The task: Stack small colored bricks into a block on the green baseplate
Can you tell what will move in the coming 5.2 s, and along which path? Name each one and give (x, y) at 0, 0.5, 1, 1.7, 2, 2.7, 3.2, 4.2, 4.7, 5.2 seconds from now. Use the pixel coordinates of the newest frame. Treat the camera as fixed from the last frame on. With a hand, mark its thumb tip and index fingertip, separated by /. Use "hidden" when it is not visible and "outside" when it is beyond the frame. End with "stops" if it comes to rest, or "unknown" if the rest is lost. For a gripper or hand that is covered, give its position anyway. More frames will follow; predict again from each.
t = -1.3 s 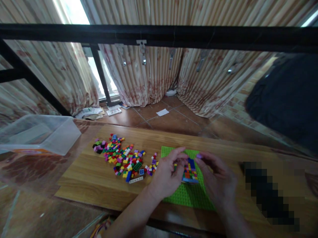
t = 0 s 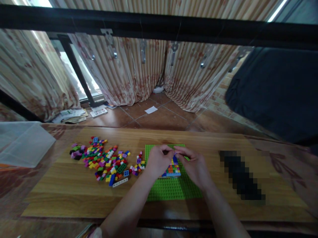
small light purple brick: hidden hidden hidden hidden hidden hidden hidden (183, 151) (175, 154) (174, 155)
left hand: (172, 151)/(177, 153) (167, 147)/(171, 150) (117, 149)/(120, 148) (118, 153)/(122, 154) (119, 154)/(124, 154) (127, 161)/(131, 160) (136, 156)/(138, 158) (159, 150)/(159, 149) (159, 153)/(162, 153) (160, 154)/(163, 155)
right hand: (177, 154)/(173, 148) (179, 152)/(177, 147) (178, 153)/(176, 151) (178, 153)/(175, 151) (179, 153)/(176, 151) (179, 154)/(176, 152) (179, 152)/(177, 150) (184, 152)/(181, 152) (177, 157)/(174, 156) (176, 156)/(174, 155)

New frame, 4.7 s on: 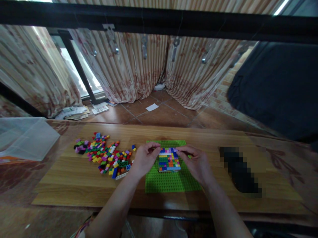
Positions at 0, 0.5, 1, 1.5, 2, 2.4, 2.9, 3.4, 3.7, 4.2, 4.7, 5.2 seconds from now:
small blue brick: (134, 146) (134, 146) (134, 146) (134, 146) (134, 146) (141, 147) (150, 147) (157, 147) (162, 150) (165, 156) (175, 151) (175, 150)
left hand: (160, 149)/(162, 148) (161, 149)/(164, 150) (161, 149)/(164, 150) (160, 147)/(163, 154) (153, 146)/(157, 148) (133, 145)/(133, 147) (133, 145)/(136, 147) (162, 152)/(161, 146) (166, 154)/(166, 149) (168, 154)/(168, 149) (158, 147)/(158, 145) (158, 148)/(159, 147)
right hand: (178, 152)/(174, 151) (176, 151)/(174, 151) (178, 148)/(177, 147) (173, 144)/(169, 149) (173, 146)/(170, 152) (180, 143)/(174, 148) (182, 143)/(175, 147) (181, 145)/(178, 143) (177, 152)/(173, 147) (169, 157)/(165, 155) (175, 156)/(175, 154) (176, 153)/(177, 152)

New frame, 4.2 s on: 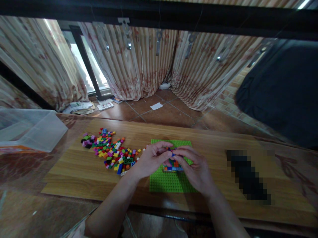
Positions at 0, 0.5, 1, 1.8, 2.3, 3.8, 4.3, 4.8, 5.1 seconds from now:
small blue brick: (172, 155) (181, 151) (181, 150) (180, 153) stops
left hand: (175, 153)/(175, 148) (164, 145)/(164, 144) (164, 147)/(165, 146) (164, 149)/(165, 148) (146, 142)/(149, 142) (119, 156)/(125, 155) unknown
right hand: (176, 156)/(171, 154) (181, 155)/(181, 154) (182, 153)/(182, 152) (180, 153)/(180, 148) (187, 149)/(185, 146) (182, 149)/(181, 148) stops

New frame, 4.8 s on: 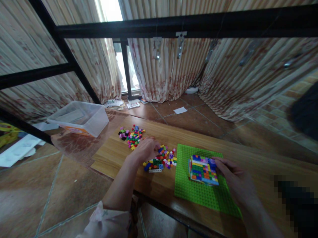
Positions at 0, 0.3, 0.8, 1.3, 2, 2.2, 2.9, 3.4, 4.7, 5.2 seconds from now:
small blue brick: hidden hidden (165, 147) (193, 157) (205, 157) (203, 154) (188, 146) (187, 147) (188, 149) (191, 154)
small orange brick: hidden hidden hidden (197, 158) (209, 157) (207, 156) (221, 167) (214, 167) stops
left hand: (157, 153)/(158, 153) (159, 154)/(164, 152) (165, 151)/(168, 149) (195, 162)/(200, 157) (211, 162)/(205, 158) (209, 160)/(205, 156) (192, 151)/(191, 145) (191, 152)/(191, 147) (190, 154)/(191, 150) (191, 158)/(193, 154)
right hand: (214, 160)/(211, 159) (214, 161)/(211, 159) (218, 159)/(214, 158) (204, 158)/(202, 153) (208, 160)/(208, 156) (209, 157)/(207, 153) (224, 169)/(222, 167) (215, 168)/(215, 166) (214, 171)/(212, 169) (216, 169)/(212, 169)

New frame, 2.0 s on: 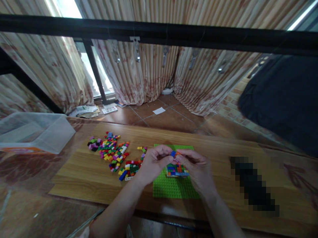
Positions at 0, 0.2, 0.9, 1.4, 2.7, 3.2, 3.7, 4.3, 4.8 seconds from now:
small blue brick: (173, 154) (172, 152) (159, 146) (159, 148) (161, 149) (164, 153) (166, 157) (168, 160) (169, 159)
small orange brick: (177, 154) (176, 153) (189, 160) (185, 161) (184, 163) (185, 162) (184, 162) hidden hidden
left hand: (177, 159)/(174, 156) (177, 156)/(174, 153) (163, 151)/(163, 145) (162, 152)/(163, 147) (163, 154)/(164, 149) (164, 158)/(166, 153) (165, 159)/(169, 160) (167, 161)/(172, 161) (168, 161)/(173, 161)
right hand: (176, 157)/(177, 153) (177, 154)/(176, 150) (191, 162)/(190, 160) (186, 162)/(186, 160) (185, 165)/(184, 163) (186, 163)/(184, 163) (186, 161)/(186, 162) (184, 160)/(186, 158) (183, 158)/(185, 154)

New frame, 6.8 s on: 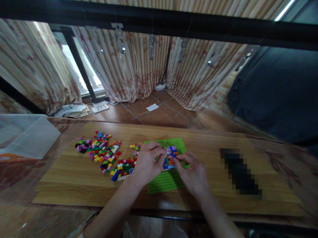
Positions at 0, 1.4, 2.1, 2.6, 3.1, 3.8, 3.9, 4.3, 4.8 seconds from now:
small pink brick: hidden hidden hidden hidden hidden (156, 143) (161, 145) (172, 153) (185, 149)
left hand: (166, 154)/(168, 156) (166, 156)/(170, 153) (161, 150)/(164, 146) (144, 148)/(151, 145) (139, 148)/(138, 149) (159, 147)/(155, 144) (165, 149)/(161, 146) (176, 155)/(175, 152) (165, 148)/(163, 146)
right hand: (175, 159)/(175, 162) (171, 149)/(171, 148) (182, 146)/(174, 148) (184, 145)/(176, 149) (187, 145)/(179, 148) (182, 148)/(178, 146) (175, 153)/(171, 149) (174, 154)/(172, 153) (186, 151)/(182, 150)

